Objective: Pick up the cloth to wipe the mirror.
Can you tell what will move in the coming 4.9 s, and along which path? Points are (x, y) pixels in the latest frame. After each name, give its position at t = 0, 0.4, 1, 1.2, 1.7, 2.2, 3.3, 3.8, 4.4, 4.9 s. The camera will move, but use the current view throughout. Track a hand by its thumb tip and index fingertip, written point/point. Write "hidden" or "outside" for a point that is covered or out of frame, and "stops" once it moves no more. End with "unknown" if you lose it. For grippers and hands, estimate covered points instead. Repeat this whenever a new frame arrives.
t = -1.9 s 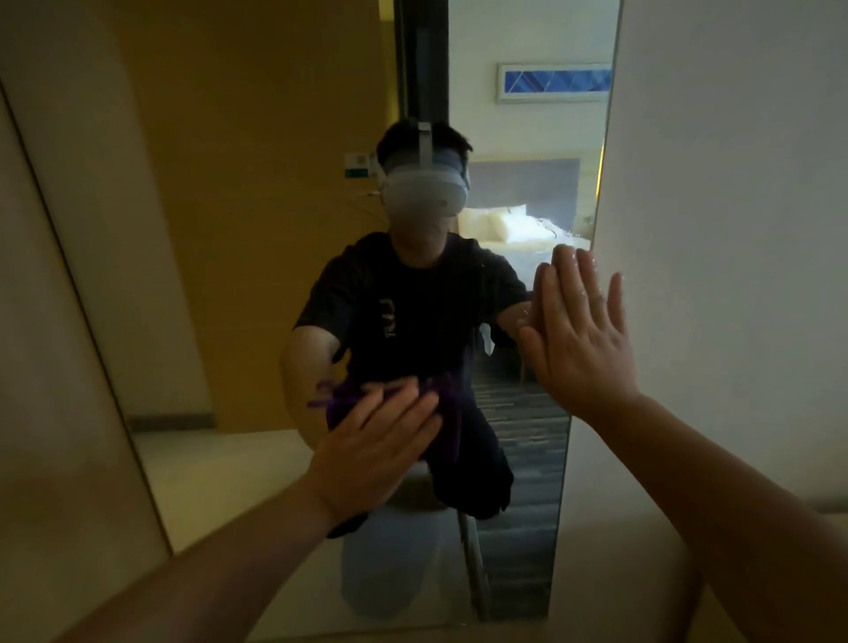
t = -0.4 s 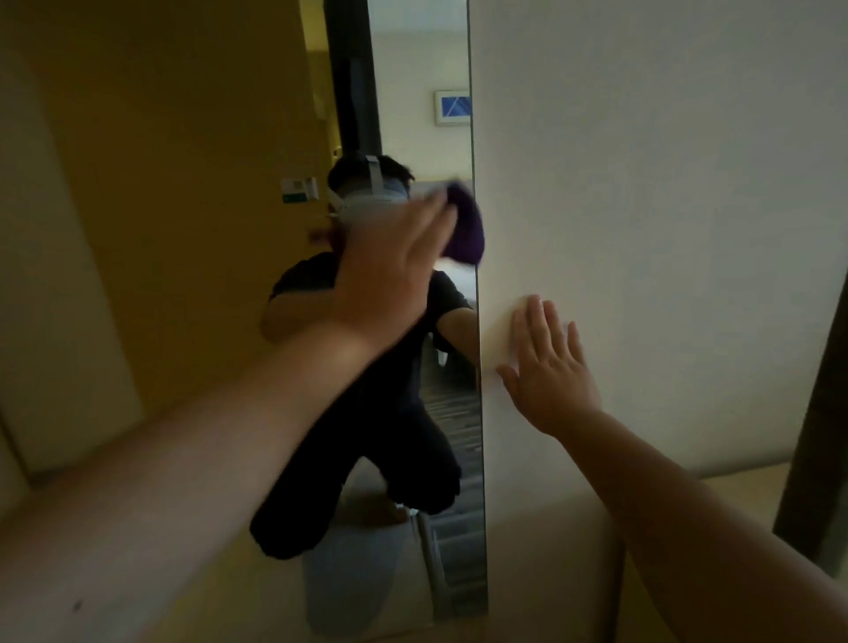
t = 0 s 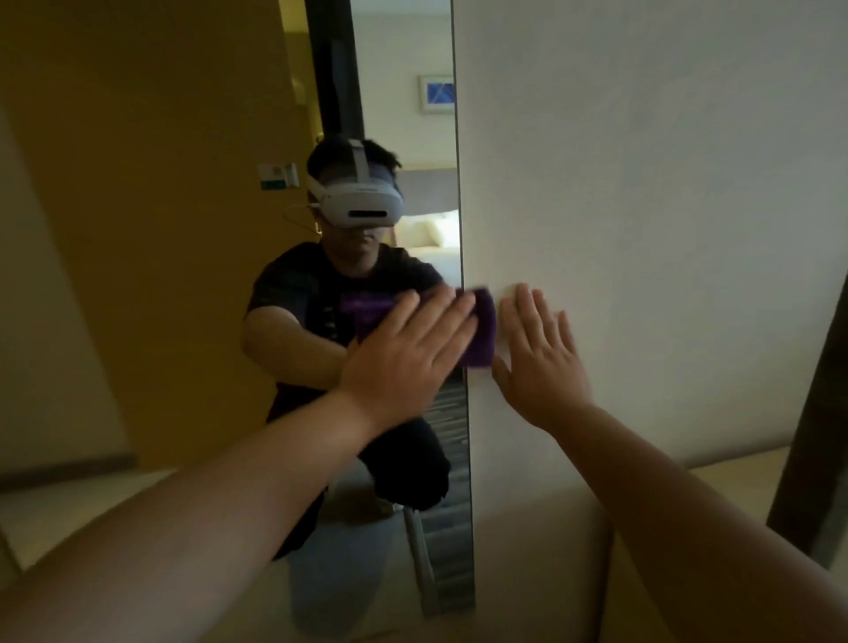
purple cloth: (431, 330) (401, 420) (5, 522) outside (69, 483) outside outside (279, 354) (322, 615) (358, 360)
left hand: (451, 349)/(467, 306) (405, 435)/(436, 406) (17, 533)/(45, 481) outside (110, 487)/(102, 456) outside/(181, 621) outside/(279, 633) (279, 364)/(303, 339) (328, 630)/(360, 602) (363, 365)/(381, 343)
right hand: (490, 354)/(510, 298) (491, 353)/(506, 300) (193, 512)/(192, 454) (185, 499)/(186, 437) (215, 468)/(207, 419) (224, 474)/(208, 422) (334, 440)/(329, 397) (403, 448)/(409, 397) (407, 442)/(410, 397) (466, 439)/(473, 388)

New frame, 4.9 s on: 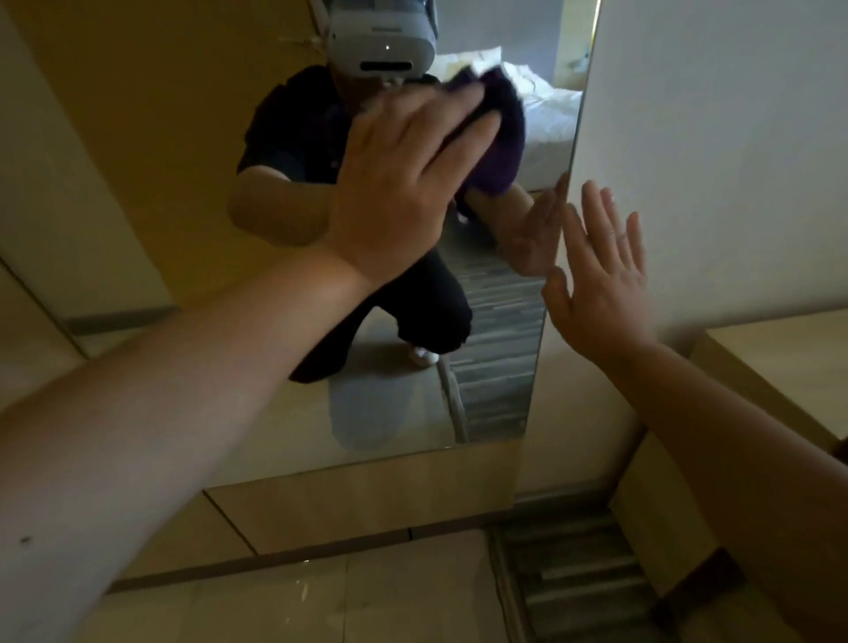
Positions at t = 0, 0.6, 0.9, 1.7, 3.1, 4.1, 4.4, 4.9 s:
purple cloth: (444, 138) (490, 350) (458, 389) (114, 330) (339, 368) (401, 292) (429, 422) (434, 413)
left hand: (452, 143)/(474, 116) (502, 363)/(532, 336) (463, 397)/(493, 379) (132, 324)/(154, 297) (361, 382)/(381, 361) (431, 303)/(447, 278) (443, 434)/(465, 413) (454, 410)/(470, 402)
right hand: (556, 260)/(572, 199) (609, 310)/(616, 266) (577, 358)/(576, 315) (314, 383)/(306, 322) (417, 356)/(415, 315) (514, 370)/(518, 321) (523, 363)/(520, 321) (529, 374)/(518, 324)

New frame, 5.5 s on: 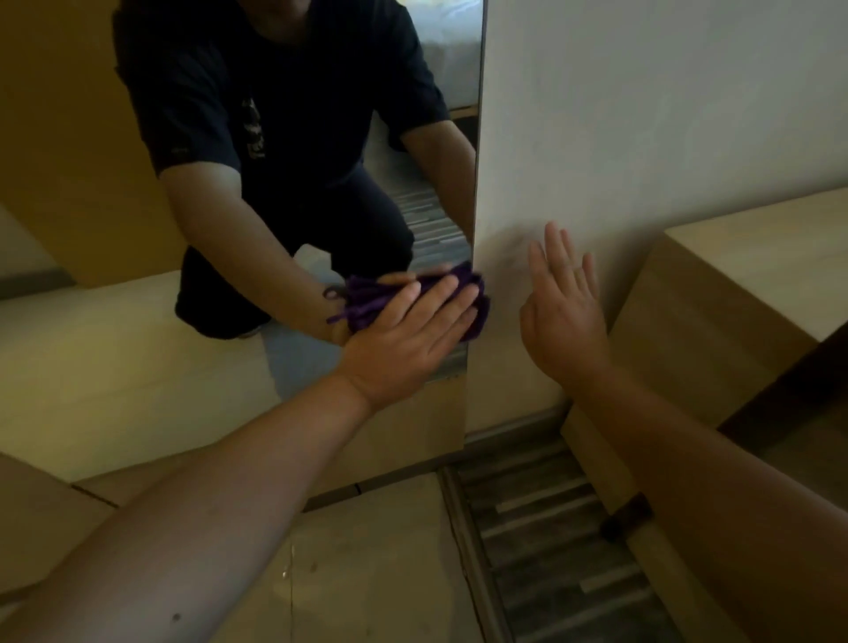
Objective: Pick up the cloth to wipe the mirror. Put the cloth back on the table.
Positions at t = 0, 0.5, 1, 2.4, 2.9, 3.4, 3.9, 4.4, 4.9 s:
purple cloth: (419, 310) (384, 398) (298, 310) hidden hidden hidden hidden outside outside
left hand: (441, 329)/(469, 295) (390, 421)/(421, 406) (312, 325)/(354, 262) unknown
right hand: (537, 290)/(536, 241) (489, 395)/(492, 348) (437, 335)/(468, 238) unknown

